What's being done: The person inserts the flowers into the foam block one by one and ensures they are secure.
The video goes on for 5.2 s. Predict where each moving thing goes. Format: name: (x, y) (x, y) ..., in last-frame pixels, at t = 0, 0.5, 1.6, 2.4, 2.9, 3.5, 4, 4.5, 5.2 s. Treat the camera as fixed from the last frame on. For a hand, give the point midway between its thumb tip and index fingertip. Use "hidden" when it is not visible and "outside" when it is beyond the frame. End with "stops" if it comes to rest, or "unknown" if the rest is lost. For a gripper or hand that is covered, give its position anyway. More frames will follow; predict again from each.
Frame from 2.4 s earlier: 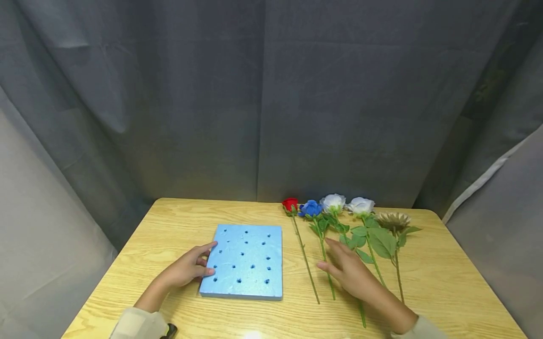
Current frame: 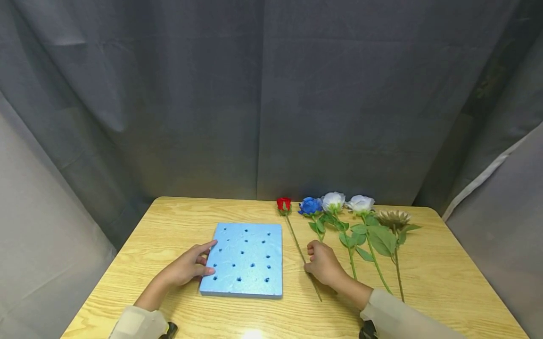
red rose: (298, 245) (296, 242) (294, 221) (280, 197) (262, 188) (241, 184) (233, 186) (228, 188) (229, 189)
right hand: (312, 255) (312, 252) (305, 241) (288, 225) (268, 215) (247, 210) (238, 211) (234, 214) (235, 215)

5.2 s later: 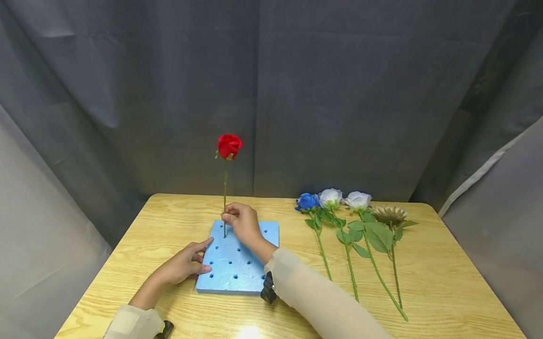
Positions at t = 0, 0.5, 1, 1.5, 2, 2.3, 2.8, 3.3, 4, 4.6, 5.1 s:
red rose: (225, 186) (213, 191) stops
right hand: (231, 213) (228, 219) (228, 219) (229, 220) (232, 217) (236, 217) (245, 218) (253, 223) (273, 232) (295, 236) (317, 238)

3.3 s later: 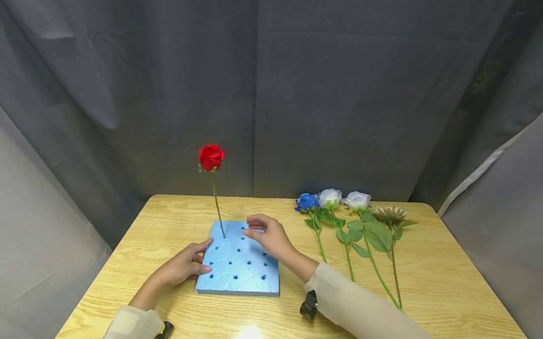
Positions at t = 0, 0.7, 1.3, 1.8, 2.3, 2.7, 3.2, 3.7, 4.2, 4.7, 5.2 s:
right hand: (253, 223) (273, 232) (295, 236) (316, 238) (327, 246) (330, 250) (330, 256) stops

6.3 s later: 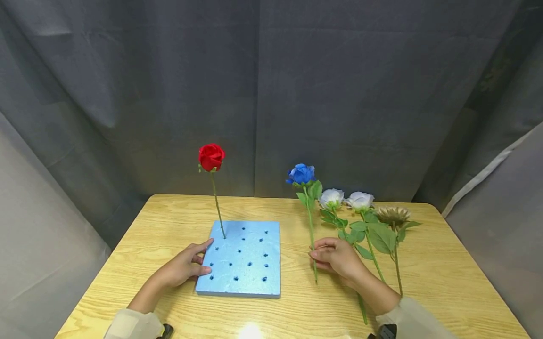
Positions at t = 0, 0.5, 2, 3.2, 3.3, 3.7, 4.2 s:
blue rose: (311, 222) (303, 208) (266, 191) (246, 191) (244, 192) (242, 193) (239, 196)
right hand: (319, 247) (306, 238) (268, 221) (251, 220) (250, 221) (249, 223) (249, 226)

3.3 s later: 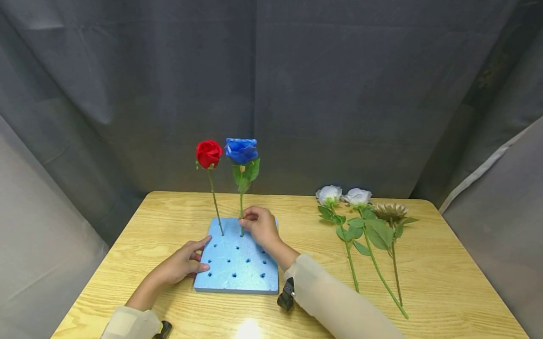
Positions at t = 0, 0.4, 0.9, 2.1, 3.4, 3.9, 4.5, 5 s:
right hand: (248, 218) (248, 220) (247, 223) (249, 226) (248, 226) (255, 223) (273, 227) (290, 231)

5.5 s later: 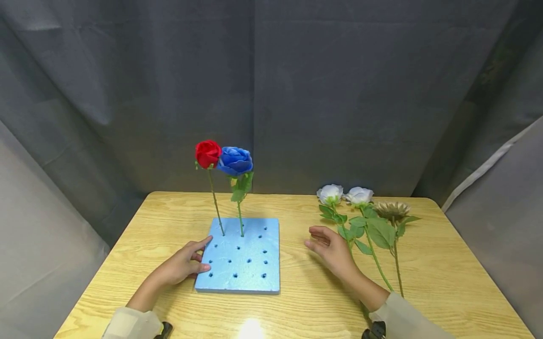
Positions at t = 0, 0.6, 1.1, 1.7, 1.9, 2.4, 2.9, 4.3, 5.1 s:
white rose: (349, 241) (349, 241) (349, 241) (349, 241) (349, 241) (350, 242) (350, 241) (346, 236) (335, 214)
right hand: (314, 234) (337, 237) (352, 240) (360, 252) (360, 253) (358, 254) (359, 254) (353, 249) (340, 234)

